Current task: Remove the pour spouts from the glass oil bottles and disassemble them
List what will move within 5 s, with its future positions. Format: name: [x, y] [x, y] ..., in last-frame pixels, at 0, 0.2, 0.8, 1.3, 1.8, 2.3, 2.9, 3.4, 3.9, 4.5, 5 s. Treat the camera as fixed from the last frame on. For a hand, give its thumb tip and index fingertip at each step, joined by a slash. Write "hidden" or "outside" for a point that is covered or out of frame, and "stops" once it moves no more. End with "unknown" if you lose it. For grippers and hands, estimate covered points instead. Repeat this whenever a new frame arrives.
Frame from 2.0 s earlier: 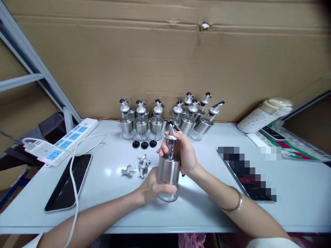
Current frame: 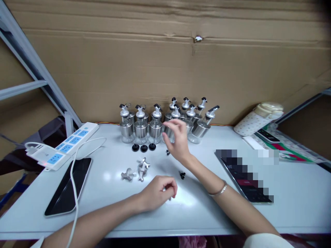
silver pour spout body: [144, 165] [143, 164] [164, 154] [169, 171] [169, 167] [168, 167] [168, 167] [168, 167] [168, 168] [173, 184] [173, 178]
tiny black spout cap: [182, 174] [182, 174] [182, 174] [182, 174] [182, 174] [182, 175] [176, 168] [171, 159] [170, 159] [179, 177] hidden
left hand: [172, 192]/[174, 197] [171, 193]/[173, 199] [173, 169]/[171, 172] [180, 180]/[179, 186] [176, 175]/[179, 189] [177, 174]/[178, 186] [177, 174]/[178, 185] [177, 174]/[177, 185] [176, 174]/[168, 187] [176, 198]/[167, 206] [180, 187]/[170, 201]
right hand: [164, 133]/[160, 122] [149, 158]/[140, 158] [166, 155]/[161, 152] [170, 171]/[165, 172] [173, 163]/[171, 163] [183, 173]/[182, 174] [177, 165]/[175, 169] [172, 163]/[172, 162] [170, 162]/[171, 160] [185, 181]/[170, 180] [180, 171]/[170, 174]

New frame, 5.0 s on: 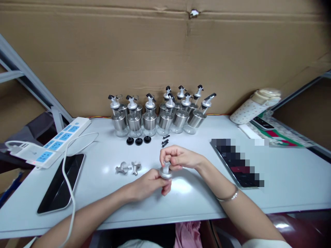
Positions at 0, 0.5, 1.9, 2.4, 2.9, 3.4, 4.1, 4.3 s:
silver pour spout body: [166, 171] [170, 151] [167, 147] [167, 153] [167, 156] [164, 152] [160, 151] [155, 150]
black round stopper: [139, 141] [139, 141] [161, 150] [163, 156] [162, 157] [162, 154] [158, 153] [154, 152]
left hand: [174, 179]/[164, 193] [138, 141]/[140, 136] [158, 152]/[154, 153] [160, 158]/[157, 154] [160, 161]/[163, 151] [160, 157]/[161, 150] [158, 155]/[154, 153] [157, 154]/[152, 152]
right hand: [173, 163]/[164, 166] [177, 144]/[171, 148] [169, 137]/[175, 148] [167, 140]/[173, 152] [168, 144]/[169, 155] [152, 166]/[159, 148] [153, 157]/[155, 154] [157, 149]/[157, 156]

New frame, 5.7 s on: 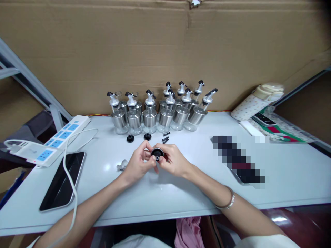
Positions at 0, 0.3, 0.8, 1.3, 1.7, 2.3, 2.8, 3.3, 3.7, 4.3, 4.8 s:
silver pour spout body: [158, 152] [154, 144] [154, 145] [158, 149] [157, 149] [157, 148] [153, 144] [151, 143] [151, 143] [156, 153] [164, 77]
black round stopper: [157, 154] [154, 149] [154, 152] [158, 159] [158, 159] [155, 157] [153, 154] [152, 153] [154, 157] [157, 162] hidden
black spout lever: [165, 141] [165, 141] [165, 141] [168, 144] [159, 137] [157, 140] [153, 138] [150, 137] [150, 137] [155, 145] [162, 70]
left hand: [160, 155]/[150, 154] [157, 150]/[151, 145] [157, 147]/[152, 148] [162, 155]/[151, 138] [163, 157]/[151, 136] [162, 156]/[154, 136] [157, 150]/[150, 133] [155, 150]/[145, 137] [156, 150]/[146, 134] [161, 160]/[156, 160] [167, 177]/[166, 183]
right hand: [157, 159]/[156, 160] [159, 153]/[148, 140] [170, 140]/[165, 141] [172, 142]/[169, 144] [161, 140]/[159, 138] [161, 142]/[156, 139] [156, 151]/[152, 136] [155, 150]/[152, 143] [156, 150]/[155, 150] [153, 148]/[147, 147] [152, 77]/[152, 81]

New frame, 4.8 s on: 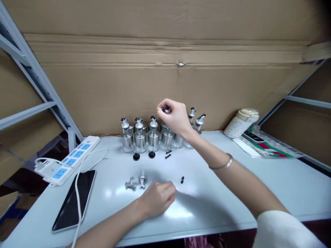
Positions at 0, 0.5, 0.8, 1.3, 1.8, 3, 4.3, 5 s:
glass oil bottle with steel sleeve: hidden hidden [155, 118] [169, 116] [165, 170] [163, 168] [163, 172] [164, 135]
silver pour spout body: [167, 110] [158, 107] [155, 106] [198, 92] [173, 144] [162, 134] [160, 139] [173, 113]
black round stopper: hidden hidden hidden hidden hidden [161, 140] [160, 146] [171, 119]
black spout lever: [165, 108] hidden hidden hidden hidden [165, 131] [163, 136] [174, 106]
left hand: [173, 193]/[172, 199] [180, 206]/[167, 211] [180, 199]/[170, 209] [174, 189]/[170, 169] [173, 192]/[173, 177] [167, 182]/[171, 178] [169, 184]/[172, 182] [167, 168]/[164, 164]
right hand: [158, 110]/[158, 112] [155, 121]/[155, 120] [155, 112]/[154, 110] [179, 86]/[183, 71] [162, 146]/[165, 137] [161, 131]/[158, 135] [159, 139]/[155, 142] [158, 135]/[165, 127]

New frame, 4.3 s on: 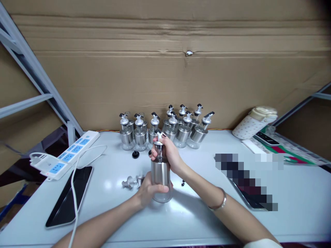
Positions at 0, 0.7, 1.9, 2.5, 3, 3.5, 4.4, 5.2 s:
glass oil bottle with steel sleeve: [161, 174] [165, 133] [156, 121] stops
silver pour spout body: [160, 138] [176, 109] [157, 111] stops
silver pour spout body: [140, 179] [140, 179] [140, 179] [144, 166] [167, 172] [160, 167] [163, 165] [163, 165]
black round stopper: [159, 145] [173, 116] hidden hidden hidden hidden hidden hidden
black spout lever: [163, 134] [178, 102] [157, 106] stops
tiny black spout cap: [184, 181] [184, 181] [184, 181] [184, 181] [184, 181] [184, 181] [184, 181] [168, 156]
left hand: [168, 188]/[171, 185] [166, 170]/[163, 164] [172, 188]/[172, 185] [173, 186]/[172, 185] [168, 171]/[168, 177] [163, 166]/[162, 173] [169, 169]/[169, 182] [168, 171]/[162, 183]
right hand: [158, 138]/[155, 141] [157, 133]/[166, 124] [141, 160]/[136, 155] [147, 165]/[144, 165] [160, 163]/[161, 168] [168, 165]/[160, 161] [189, 188]/[183, 182] [169, 157]/[168, 159]

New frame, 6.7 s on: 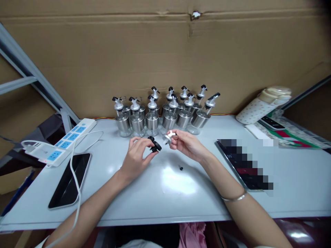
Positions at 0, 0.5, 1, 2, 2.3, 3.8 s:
silver pour spout body: [170, 138] [167, 149] [167, 151] [163, 147] [161, 146] [159, 152]
black round stopper: [156, 147] [162, 153] [162, 152] [158, 147] [157, 149] [158, 155]
left hand: [156, 151]/[154, 148] [160, 157]/[158, 154] [156, 156]/[161, 153] [157, 152]/[158, 146] [156, 153]/[159, 144] [158, 161]/[153, 154]
right hand: [175, 132]/[169, 135] [177, 144]/[168, 145] [170, 152]/[170, 150] [163, 150]/[161, 145] [159, 153]/[155, 146] [164, 162]/[160, 157]

